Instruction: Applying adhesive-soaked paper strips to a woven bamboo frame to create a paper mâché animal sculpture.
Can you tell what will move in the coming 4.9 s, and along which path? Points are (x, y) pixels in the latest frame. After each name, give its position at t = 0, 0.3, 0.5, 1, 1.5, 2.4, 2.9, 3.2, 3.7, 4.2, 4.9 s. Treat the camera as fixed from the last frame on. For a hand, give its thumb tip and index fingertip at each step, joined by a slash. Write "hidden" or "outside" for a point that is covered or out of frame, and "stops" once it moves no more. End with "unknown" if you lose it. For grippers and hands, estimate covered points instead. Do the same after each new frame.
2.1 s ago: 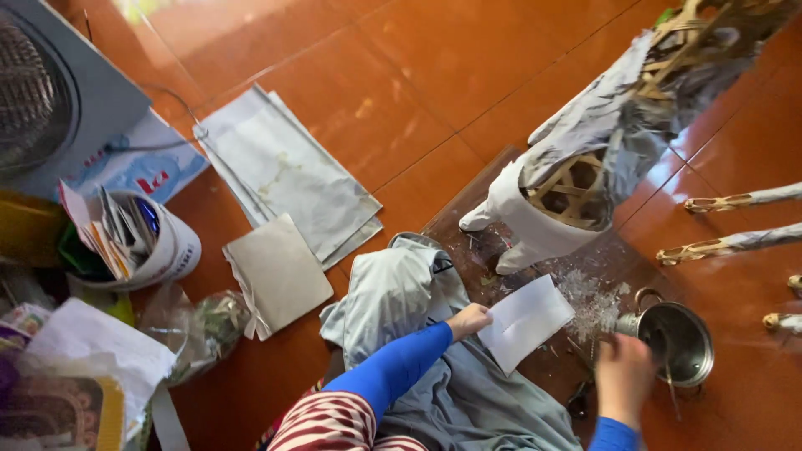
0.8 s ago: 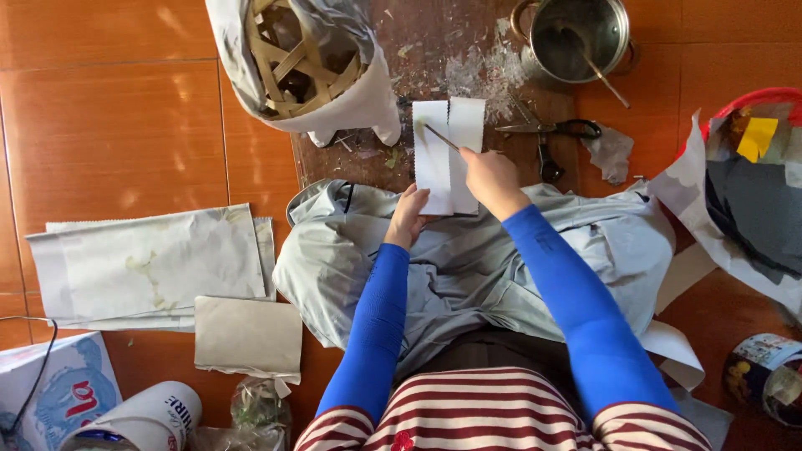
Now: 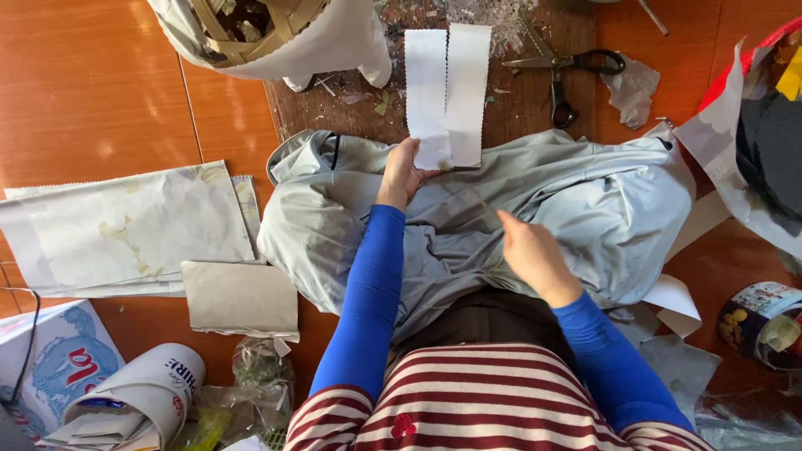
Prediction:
white serrated paper strip: (427, 98) (427, 103) (428, 106) (426, 116) (427, 123) (439, 145) (434, 154) (435, 160) (336, 144) (285, 38) (306, 53)
thin glue brush: (482, 202) (460, 92) (433, 72) (464, 81) (582, 28) (620, 1) stops
left hand: (415, 139)/(426, 133) (416, 144)/(431, 138) (419, 147)/(430, 142) (417, 152)/(431, 147) (418, 149)/(431, 142) (449, 170)/(438, 137) (445, 179)/(434, 149) (430, 177)/(425, 171) (258, 171)/(252, 152) (140, 58)/(169, 52) (169, 18)/(203, 31)
right hand: (509, 230)/(501, 212) (487, 146)/(474, 118) (457, 122)/(447, 94) (480, 137)/(472, 108) (601, 30)/(577, 25) (462, 157)/(457, 147) (457, 168)/(451, 155) (451, 177)/(448, 146) (447, 122)/(442, 119) outside/(413, 24) outside

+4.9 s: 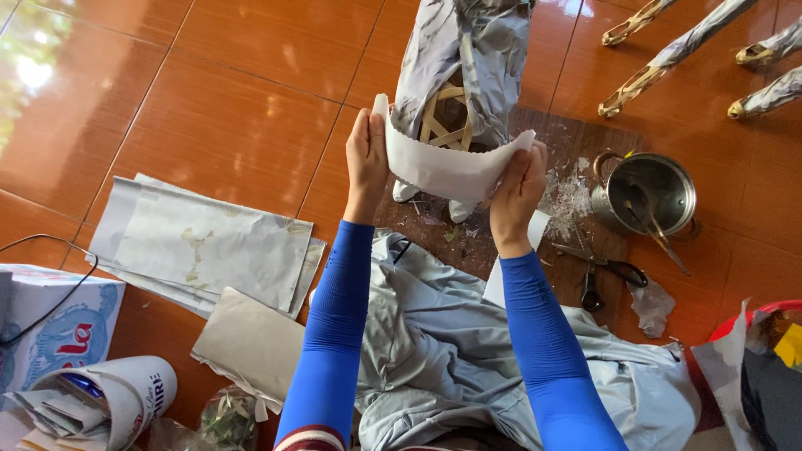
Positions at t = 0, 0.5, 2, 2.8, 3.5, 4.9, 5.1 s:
white serrated paper strip: (534, 232) (534, 232) (534, 232) (534, 232) (529, 245) (491, 234) (491, 232)
thin glue brush: (654, 233) (654, 233) (654, 233) (654, 233) (654, 233) (565, 238) (541, 224)
left hand: (376, 114)/(386, 128) (386, 111)/(396, 93) (366, 139)/(363, 116) (421, 179)/(410, 148) (486, 248)/(481, 243) (471, 257)/(470, 256) (472, 260)/(474, 258)
right hand: (523, 147)/(508, 153) (523, 138)/(515, 127) (520, 186)/(532, 159) (465, 225)/(488, 198) (506, 272)/(513, 269) (553, 266)/(551, 251) (529, 255)/(523, 239)

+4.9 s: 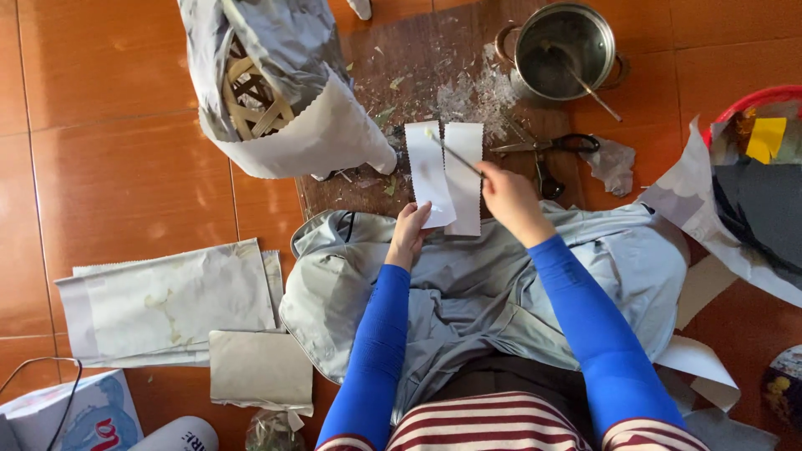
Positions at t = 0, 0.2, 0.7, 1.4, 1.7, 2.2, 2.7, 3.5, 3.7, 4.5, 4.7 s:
white serrated paper strip: (429, 173) (427, 172) (434, 167) (428, 175) (425, 173) (427, 178) (425, 184) (422, 191) (428, 212) (244, 218) (228, 179)
thin glue brush: (456, 155) (432, 152) (456, 231) (423, 150) (442, 150) (434, 154) (533, 104) (542, 107) stops
left hand: (428, 202)/(429, 200) (429, 205)/(433, 201) (432, 205)/(438, 206) (424, 208)/(437, 204) (421, 208)/(433, 204) (424, 210)/(433, 208) (424, 213)/(437, 211) (430, 206)/(419, 188) (412, 215)/(407, 205) (157, 249)/(150, 239) (132, 217)/(141, 208)
right hand: (488, 178)/(481, 164) (463, 178)/(451, 166) (495, 266)/(486, 250) (452, 182)/(442, 166) (465, 183)/(456, 162) (457, 192)/(448, 169) (541, 115)/(535, 108) (449, 210)/(451, 204) (425, 218)/(429, 170) (359, 197)/(353, 183) (347, 147)/(345, 143)

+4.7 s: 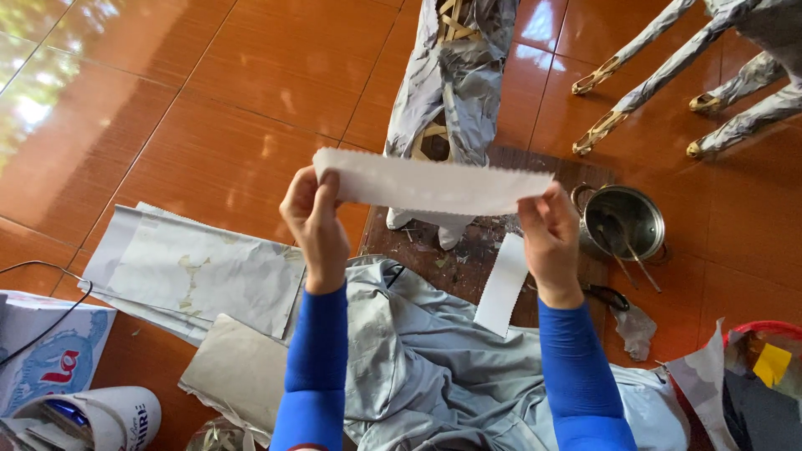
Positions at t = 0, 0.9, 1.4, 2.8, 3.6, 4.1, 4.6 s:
white serrated paper strip: (432, 185) (441, 174) (441, 173) (419, 147) stops
white serrated paper strip: (503, 283) (503, 283) (503, 283) (490, 257) (476, 273) (481, 267) (481, 266)
thin glue brush: (618, 259) (618, 259) (618, 259) hidden (612, 243) (554, 246) (503, 246)
left hand: (331, 174)/(339, 171) (382, 140)/(376, 166) (386, 142)/(396, 147) (463, 289)/(448, 273) (440, 291)/(436, 286) (452, 290)/(452, 286) (457, 292)/(454, 298)
right hand: (517, 209)/(506, 206) (498, 188)/(482, 195) (495, 191)/(474, 176) (483, 282)/(481, 275) (595, 255)/(595, 259) (560, 293)/(554, 276) (513, 297)/(507, 277)

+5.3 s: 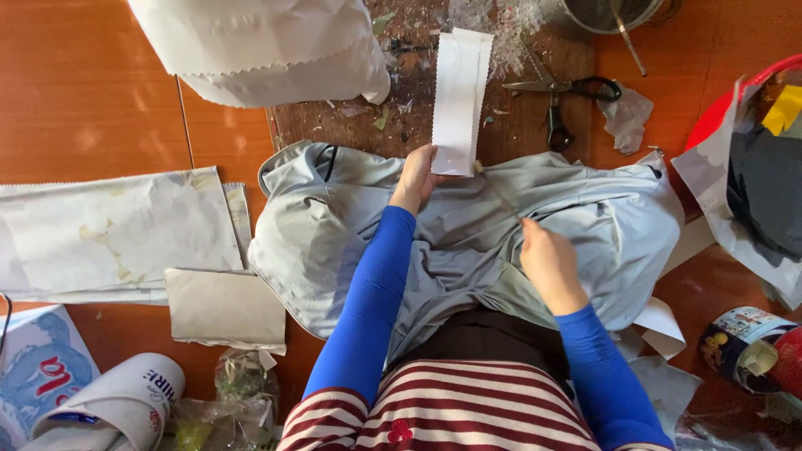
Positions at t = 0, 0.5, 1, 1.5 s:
white serrated paper strip: (457, 105) (442, 106) (440, 111) (441, 115)
thin glue brush: (500, 194) (472, 66) (498, 92) (567, 58)
right hand: (529, 232)/(521, 220) (471, 124)/(465, 95) (486, 144)/(478, 117) (572, 46)/(542, 40)

